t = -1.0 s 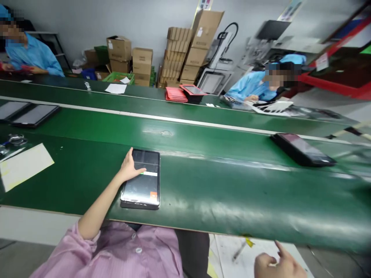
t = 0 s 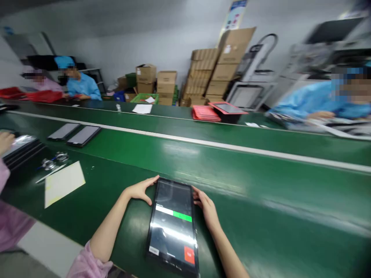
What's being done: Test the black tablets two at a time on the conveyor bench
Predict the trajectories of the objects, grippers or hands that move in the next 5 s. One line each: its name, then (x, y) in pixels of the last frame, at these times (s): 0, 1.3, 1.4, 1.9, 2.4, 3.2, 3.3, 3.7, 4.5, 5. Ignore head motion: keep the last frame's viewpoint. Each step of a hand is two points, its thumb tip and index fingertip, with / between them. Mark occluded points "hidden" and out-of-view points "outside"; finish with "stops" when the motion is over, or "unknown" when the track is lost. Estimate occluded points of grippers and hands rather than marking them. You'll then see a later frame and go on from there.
stack of black tablets: (173, 224) (175, 215) (174, 215) (174, 216) stops
left hand: (153, 205)/(160, 177) (157, 177)/(160, 177) (156, 176)/(160, 177) (156, 175)/(160, 180) (154, 174)/(159, 179) (155, 222)/(151, 188) (155, 227)/(151, 191) (154, 231)/(153, 192) (156, 237)/(156, 195) (155, 224)/(152, 191)

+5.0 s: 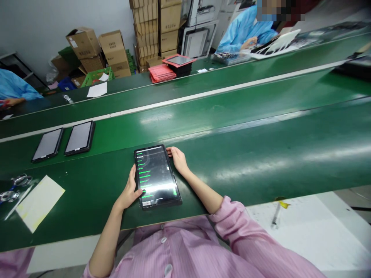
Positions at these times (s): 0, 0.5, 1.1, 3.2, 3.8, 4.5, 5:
stack of black tablets: (157, 176) (156, 176) (151, 133) hidden (180, 119) stops
black tablet: (48, 144) (48, 144) (48, 144) (70, 142) (80, 139) (105, 147) (107, 163)
black tablet: (80, 137) (80, 137) (80, 137) (80, 137) (80, 137) (133, 137) (140, 156)
left hand: (142, 189)/(134, 166) (141, 189)/(131, 165) (156, 152)/(151, 141) (80, 146)/(87, 142) (90, 140)/(93, 140) (119, 152)/(121, 150) (120, 172)/(123, 170)
right hand: (171, 147)/(166, 151) (170, 149)/(165, 151) (179, 145)/(177, 142) unknown

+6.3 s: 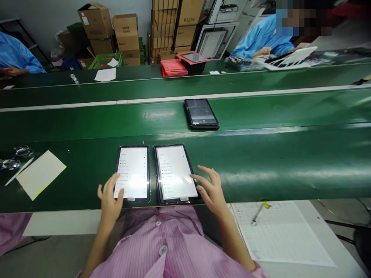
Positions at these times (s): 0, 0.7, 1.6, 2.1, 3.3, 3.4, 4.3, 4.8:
left hand: (121, 187)/(118, 174) (118, 185)/(118, 173) (120, 183)/(118, 169) (132, 147)/(135, 143) (139, 152)/(140, 148) (140, 148)/(140, 148) (146, 143)/(147, 151) (143, 140)/(144, 148)
right hand: (195, 184)/(188, 176) (176, 188)/(173, 177) (180, 173)/(181, 162) (183, 139)/(179, 138) (183, 144)/(176, 149) (185, 142)/(177, 147) (192, 138)/(183, 142) (186, 139)/(184, 147)

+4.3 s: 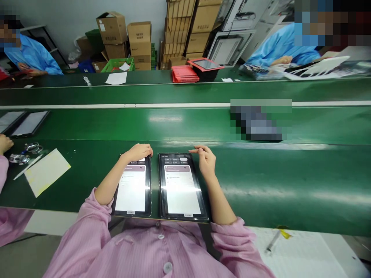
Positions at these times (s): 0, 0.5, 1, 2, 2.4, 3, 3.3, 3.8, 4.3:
left hand: (151, 150)/(151, 158) (149, 146)/(149, 154) (156, 158)/(157, 162) (136, 166)/(145, 148) (138, 146)/(141, 142) (138, 182)/(149, 151) (136, 178)/(149, 153) (135, 173)/(147, 164) (137, 173)/(147, 164)
right hand: (200, 148)/(190, 151) (194, 149)/(192, 157) (200, 147)/(188, 151) (187, 162)/(185, 148) (192, 153)/(194, 143) (202, 176)/(191, 176) (201, 178)/(191, 180) (196, 172)/(196, 167) (195, 172)/(195, 168)

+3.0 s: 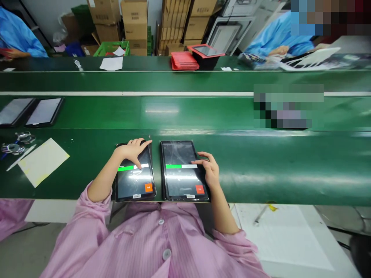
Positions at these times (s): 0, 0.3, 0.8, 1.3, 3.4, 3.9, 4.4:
black tablet: (135, 171) (135, 171) (135, 173) (134, 175) (139, 163) (139, 165) (137, 166)
black tablet: (183, 171) (184, 170) (184, 171) (183, 170) (168, 144) (168, 144) (182, 163)
left hand: (141, 169)/(151, 140) (139, 165)/(151, 141) (137, 161)/(149, 152) (139, 161)/(149, 152) (137, 150)/(138, 135) (139, 151)/(139, 136) (138, 152)/(143, 135)
right hand: (204, 161)/(193, 162) (203, 163)/(193, 165) (197, 158)/(197, 153) (197, 158)/(196, 154) unknown

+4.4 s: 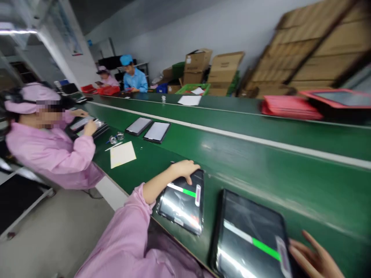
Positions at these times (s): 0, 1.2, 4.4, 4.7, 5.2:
black tablet: (182, 198) (195, 200) (234, 203) (312, 224) (301, 203)
black tablet: (253, 239) (255, 248) (231, 197) (305, 215) (302, 194)
left hand: (190, 184)/(201, 170) (162, 198)/(165, 177) (199, 183)/(200, 176) (242, 190)/(242, 183) (243, 179)/(247, 175)
right hand: (290, 239)/(294, 223) outside/(229, 265) (272, 265)/(268, 259) outside (317, 254)/(323, 256)

